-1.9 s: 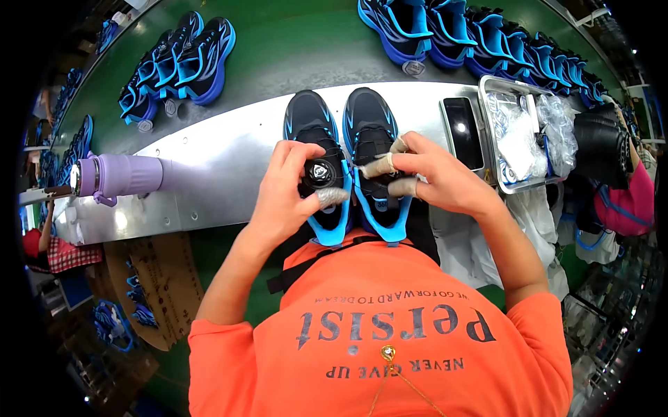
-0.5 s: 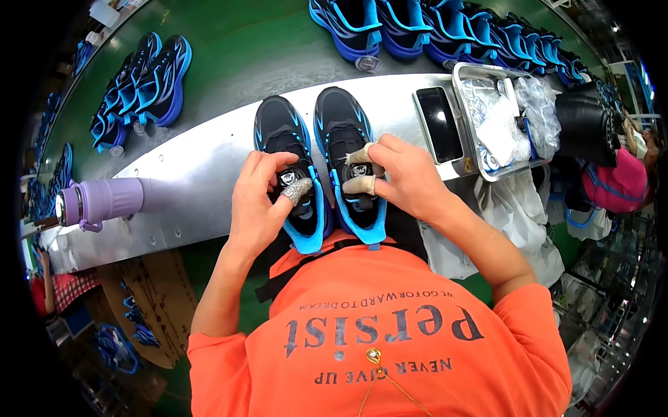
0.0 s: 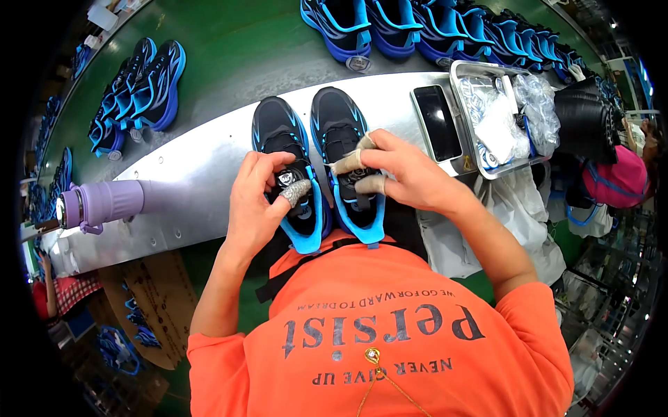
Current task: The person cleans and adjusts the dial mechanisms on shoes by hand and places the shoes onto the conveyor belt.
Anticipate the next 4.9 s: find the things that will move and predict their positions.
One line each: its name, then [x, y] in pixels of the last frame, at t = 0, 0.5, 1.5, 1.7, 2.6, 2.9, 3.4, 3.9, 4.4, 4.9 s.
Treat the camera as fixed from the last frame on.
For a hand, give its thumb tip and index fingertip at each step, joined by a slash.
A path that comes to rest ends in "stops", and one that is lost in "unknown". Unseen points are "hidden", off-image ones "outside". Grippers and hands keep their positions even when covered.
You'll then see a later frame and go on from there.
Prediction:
black and blue dial sneaker: [287, 172] [286, 173] [276, 170] [280, 170] [167, 40] stops
black and blue dial sneaker: [347, 165] [344, 163] [204, 55] stops
black and blue dial sneaker: [338, 26] [338, 26] [338, 26] [338, 26] [302, 16] [288, 84] [292, 184] [293, 188] [296, 184] [305, 183]
black and blue dial sneaker: [395, 25] [395, 25] [395, 25] [395, 25] [359, 12] [355, 69] [357, 170] [354, 170] [362, 163] [367, 169]
left hand: [294, 191]/[289, 161] [288, 189]/[289, 158] [336, 243]/[339, 214] [345, 235]/[345, 208] [330, 51]/[322, 23] [320, 123]/[308, 116] [305, 197]/[285, 147] [297, 208]/[309, 176] [303, 219]/[304, 183] [304, 207]/[305, 171]
right hand: [356, 195]/[355, 170] [348, 176]/[341, 156] [327, 150]/[313, 127] [292, 196]/[262, 173] [369, 43]/[369, 23] [382, 121]/[378, 105] [374, 178]/[353, 126] [379, 183]/[355, 165] [381, 183]/[360, 171] [379, 185]/[359, 157]

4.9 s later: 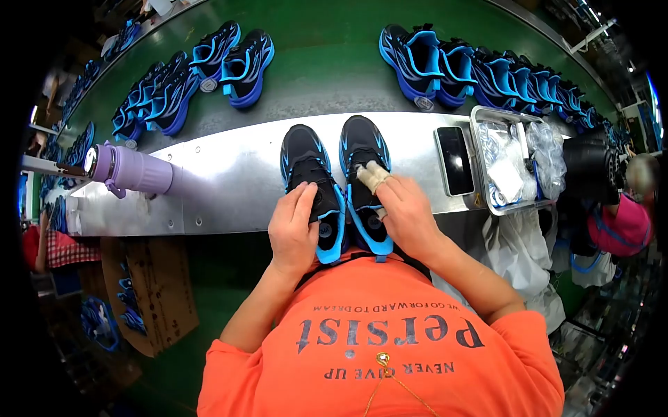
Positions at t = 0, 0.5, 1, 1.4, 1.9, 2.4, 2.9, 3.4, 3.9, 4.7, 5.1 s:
black and blue dial sneaker: [313, 191] [316, 194] [322, 191] [325, 190] [328, 193] [335, 193] [340, 193] [343, 192] [341, 188] [332, 186] [331, 186]
black and blue dial sneaker: [366, 183] [371, 185] [376, 184] [380, 183] [379, 185] [383, 186] [388, 187] [389, 187] [388, 185] [382, 182] [379, 183]
left hand: [310, 217]/[315, 184] [326, 223]/[339, 196] [324, 209]/[331, 192] [333, 209]/[333, 191] [330, 196]/[332, 172] [340, 203]/[341, 177] [340, 201]/[342, 179] [344, 205]/[348, 183] [342, 198]/[344, 175] [333, 205]/[341, 182] [334, 202]/[341, 183]
right hand: [380, 206]/[364, 178] [380, 214]/[363, 201] [387, 203]/[377, 183] [390, 211]/[385, 191] [383, 202]/[383, 183] [387, 206]/[383, 183] [394, 206]/[386, 186] [398, 203]/[393, 182] [394, 206]/[394, 186] [398, 180]/[393, 171] [384, 178]/[380, 171]

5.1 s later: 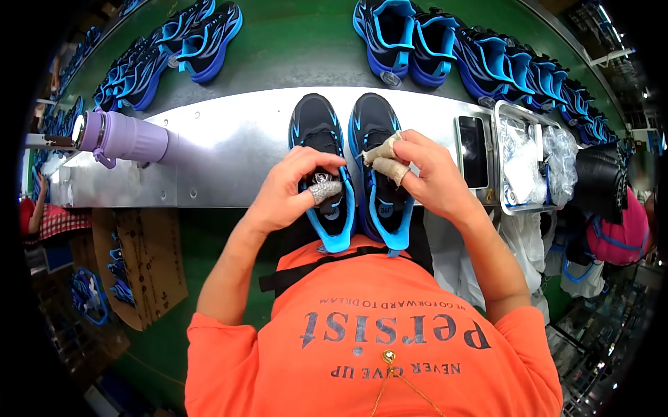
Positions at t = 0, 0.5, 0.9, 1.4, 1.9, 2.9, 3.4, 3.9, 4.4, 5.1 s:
black and blue dial sneaker: [323, 171] [321, 170] [322, 170] [320, 172] [322, 171] [313, 142] [236, 44] stops
black and blue dial sneaker: [380, 170] [383, 170] [383, 170] [383, 170] [383, 170] [375, 165] [274, 33] stops
black and blue dial sneaker: [385, 38] [385, 38] [385, 38] [385, 38] [385, 38] [385, 38] [356, 13] [366, 130] [383, 174] [377, 182]
black and blue dial sneaker: [432, 47] [432, 47] [432, 47] [432, 47] [432, 47] [432, 47] [410, 20] [437, 124] [457, 174] [452, 187]
left hand: [324, 190]/[334, 168] [320, 220]/[333, 213] [321, 183]/[311, 170] [320, 189]/[316, 169] [318, 219]/[313, 213] [359, 190]/[349, 193] [357, 40]/[348, 23] [369, 221]/[357, 200] [351, 194]/[381, 171] [349, 220]/[369, 194]
right hand: [387, 167]/[382, 159] [324, 189]/[317, 170] [336, 205]/[327, 159] [344, 195]/[330, 160] [328, 191]/[324, 173] [427, 168]/[420, 137] [413, 68]/[417, 38] [414, 220]/[415, 198] [421, 182]/[417, 143] [421, 209]/[410, 178]

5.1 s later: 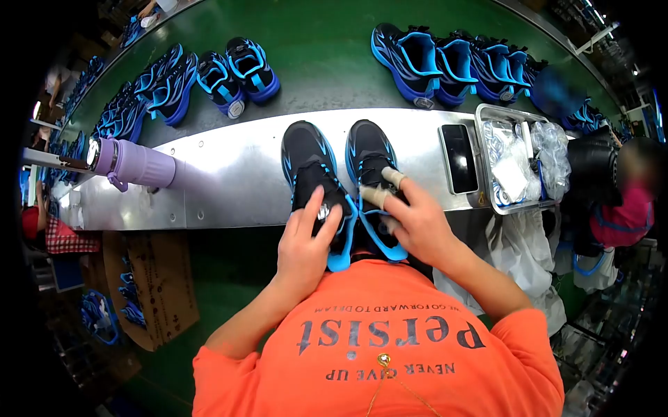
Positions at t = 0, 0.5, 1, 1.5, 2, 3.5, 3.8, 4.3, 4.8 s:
black and blue dial sneaker: [318, 193] [326, 189] [344, 181] [352, 176] [344, 174] [361, 176] stops
black and blue dial sneaker: [376, 188] [378, 177] [394, 182] [402, 178] [400, 178] [404, 181] stops
left hand: [322, 234]/[336, 208] [342, 227]/[340, 216] [331, 198]/[331, 179] [353, 198]/[347, 184] [355, 206]/[359, 174] [357, 192]/[362, 169] [349, 193]/[360, 169] [356, 192]/[364, 170] [364, 193]/[369, 170]
right hand: [390, 218]/[370, 190] [366, 215]/[361, 198] [394, 204]/[387, 185] [399, 200]/[403, 184] [407, 201]/[398, 183] [415, 193]/[412, 172] [415, 195]/[413, 178] [420, 194]/[420, 173] [429, 186]/[431, 165]

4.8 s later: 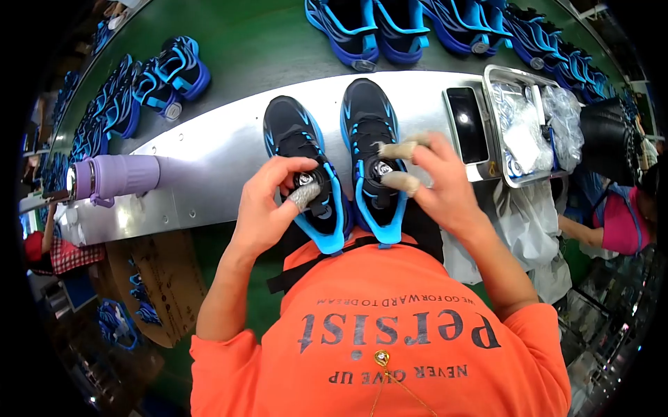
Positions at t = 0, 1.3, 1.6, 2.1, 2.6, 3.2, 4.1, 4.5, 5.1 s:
black and blue dial sneaker: [304, 174] [309, 165] [312, 166] [316, 162] [320, 160] [319, 157] [176, 44] [178, 19] [178, 19]
black and blue dial sneaker: [374, 162] [386, 153] [386, 153] [386, 153] [386, 153] [386, 153] [238, 66] [244, 31] [244, 31]
black and blue dial sneaker: [342, 28] [342, 28] [342, 28] [342, 28] [342, 28] [342, 28] [342, 28] [307, 17] [340, 142]
black and blue dial sneaker: [400, 28] [400, 28] [400, 28] [400, 28] [400, 28] [400, 28] [400, 28] [361, 28] [396, 125]
left hand: [308, 194]/[311, 165] [316, 211]/[329, 196] [319, 204]/[332, 195] [327, 207]/[339, 193] [332, 204]/[343, 191] [362, 226]/[368, 197] [202, 36]/[196, 50] [329, 32]/[318, 17] [378, 204]/[360, 170]
right hand: [390, 180]/[390, 153] [316, 187]/[292, 172] [320, 184]/[303, 164] [328, 182]/[311, 166] [329, 185]/[318, 166] [406, 158]/[389, 135] [413, 51]/[406, 40] [373, 52]/[372, 28] [448, 193]/[435, 148]

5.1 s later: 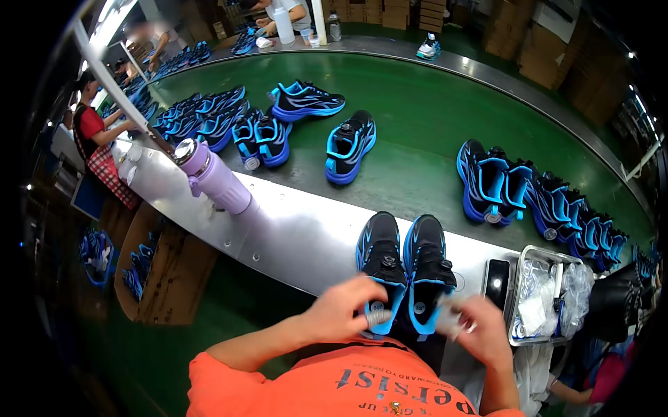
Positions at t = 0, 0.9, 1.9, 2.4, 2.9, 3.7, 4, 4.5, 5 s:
black and blue dial sneaker: [380, 271] [381, 284] [392, 281] [396, 283] [404, 280] [427, 284] [428, 282] [444, 281] [446, 284]
black and blue dial sneaker: [428, 274] [424, 302] [433, 303] [441, 306] [444, 302] [459, 300] [461, 299] [477, 305] [476, 305]
left hand: [386, 325]/[385, 296] [383, 309]/[403, 295] [390, 290]/[406, 283] [405, 293]/[410, 275] [416, 288]/[416, 279] [423, 291]/[436, 274] [424, 293]/[430, 279] [435, 287]/[448, 276] [434, 291]/[447, 273]
right hand: [441, 336]/[445, 301] [441, 321]/[421, 308] [434, 314]/[424, 304] [442, 329]/[439, 305] [446, 320]/[441, 306] [461, 314]/[464, 298] [458, 316]/[460, 300] [475, 323]/[478, 304] [468, 321]/[474, 307]

